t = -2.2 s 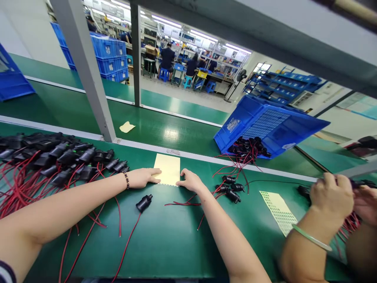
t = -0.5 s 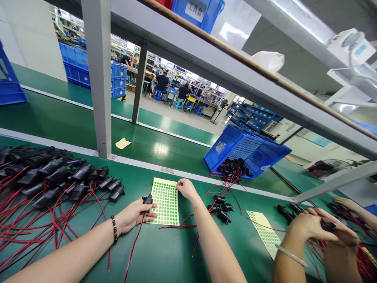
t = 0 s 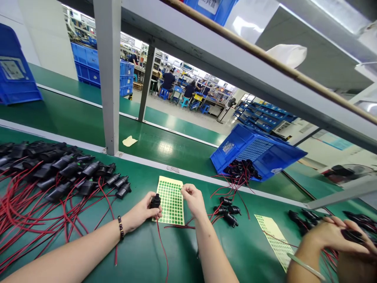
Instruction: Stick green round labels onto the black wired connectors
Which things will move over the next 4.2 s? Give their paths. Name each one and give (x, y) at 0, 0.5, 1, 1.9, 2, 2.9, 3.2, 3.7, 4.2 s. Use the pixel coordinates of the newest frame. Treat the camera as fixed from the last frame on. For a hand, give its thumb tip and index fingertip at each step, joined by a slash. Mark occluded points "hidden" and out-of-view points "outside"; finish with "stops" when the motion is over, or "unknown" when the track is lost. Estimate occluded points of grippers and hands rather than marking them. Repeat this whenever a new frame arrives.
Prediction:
black connector with red wire: (155, 204) (157, 203) (154, 210) (155, 211) (155, 211) (156, 214) (157, 213) (125, 180) hidden
left hand: (162, 209)/(159, 200) (161, 210)/(163, 206) (161, 213)/(160, 206) (160, 215)/(162, 208) (159, 215)/(162, 207) (155, 218)/(162, 209) (154, 219)/(161, 209) (127, 183)/(128, 177) (138, 188)/(136, 175)
right hand: (182, 191)/(182, 194) (172, 204)/(173, 206) (165, 209)/(164, 212) (163, 213)/(163, 215) (163, 214)/(163, 215) (160, 216)/(164, 209) (160, 217)/(163, 210) (164, 207)/(165, 202) (209, 204)/(205, 198)

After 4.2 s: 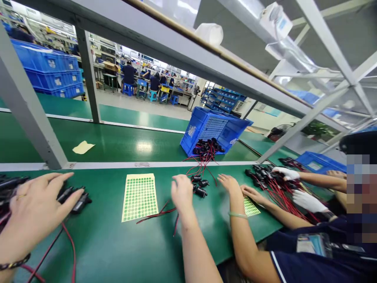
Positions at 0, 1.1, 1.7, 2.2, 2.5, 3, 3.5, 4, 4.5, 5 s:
black connector with red wire: hidden (125, 201) (129, 202) (130, 208) (128, 211) (128, 210) (128, 211) (130, 213) (128, 211) (90, 186)
left hand: (86, 192)/(83, 179) (120, 202)/(122, 204) (122, 204)/(127, 200) (125, 213)/(122, 205) (125, 211)/(123, 206) (125, 212)/(122, 207) (120, 214)/(122, 205) (117, 220)/(124, 207) (119, 217)/(122, 208) (84, 193)/(85, 182)
right hand: (175, 184)/(172, 180) (151, 175)/(148, 176) (151, 177)/(150, 180) (131, 199)/(132, 204) (124, 205)/(124, 210) (124, 207)/(123, 210) (123, 209)/(124, 200) (122, 214)/(124, 205) (123, 215)/(123, 206) (127, 205)/(128, 198)

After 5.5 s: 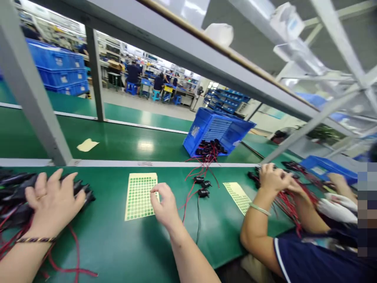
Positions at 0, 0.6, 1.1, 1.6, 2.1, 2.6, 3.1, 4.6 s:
black connector with red wire: (203, 193) (201, 193) (118, 208) (117, 205) (117, 205) (118, 209) (118, 210) (120, 212)
left hand: (84, 186)/(81, 173) (121, 206)/(128, 200) (125, 214)/(128, 212) (125, 207)/(128, 204) (125, 206)/(128, 203) (128, 212)/(127, 204) (128, 213)/(128, 205) (126, 216)/(129, 208)
right hand: (155, 194)/(152, 192) (197, 195)/(198, 188) (120, 214)/(121, 198) (154, 175)/(150, 176) (152, 177)/(150, 179) (126, 204)/(126, 208) (127, 207)/(128, 209) (129, 212)/(130, 202)

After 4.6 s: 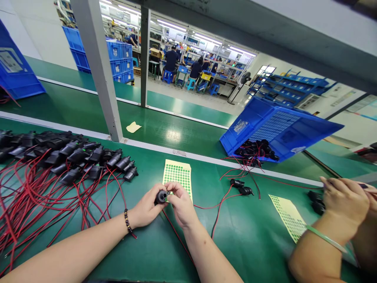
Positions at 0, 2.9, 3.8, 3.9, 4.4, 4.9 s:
black connector with red wire: (237, 183) (184, 187) (158, 188) (158, 187) (159, 191) (159, 191)
right hand: (168, 199)/(170, 190) (184, 197)/(190, 176) (186, 169)/(184, 171) (186, 169)/(184, 171) (170, 189)/(170, 194) (165, 191)/(165, 196)

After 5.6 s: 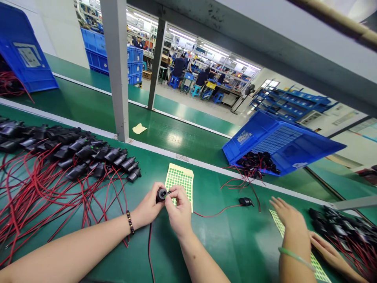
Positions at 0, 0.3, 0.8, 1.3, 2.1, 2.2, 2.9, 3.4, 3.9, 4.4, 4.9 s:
black connector with red wire: (161, 194) (162, 196) (164, 198) (163, 193) (80, 156) (93, 157) hidden hidden hidden hidden hidden
black connector with red wire: (246, 202) (246, 202) (246, 202) (246, 202) (246, 202) (246, 202) (246, 202) (169, 192) (164, 187) (165, 191) (165, 194)
left hand: (163, 200)/(166, 192) (164, 201)/(167, 192) (162, 203)/(169, 195) (165, 197)/(167, 187) (95, 162)/(83, 156) (107, 161)/(97, 156) (172, 195)/(168, 198) (173, 196)/(176, 198) (170, 190)/(170, 191) (171, 196)/(171, 192) (171, 199)/(171, 194)
right hand: (169, 197)/(169, 201) (168, 198)/(170, 191) (168, 203)/(170, 195) (171, 194)/(172, 188) (173, 193)/(174, 194) (173, 194)/(173, 196) (243, 203)/(250, 197) (171, 200)/(173, 183) (187, 174)/(185, 175) (183, 181)/(181, 186) (174, 195)/(174, 199)

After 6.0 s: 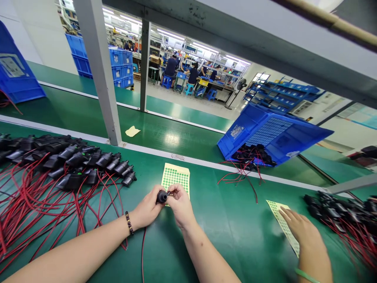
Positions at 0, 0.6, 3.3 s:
right hand: (168, 199)/(171, 193) (169, 205)/(170, 198) (231, 275)/(235, 265)

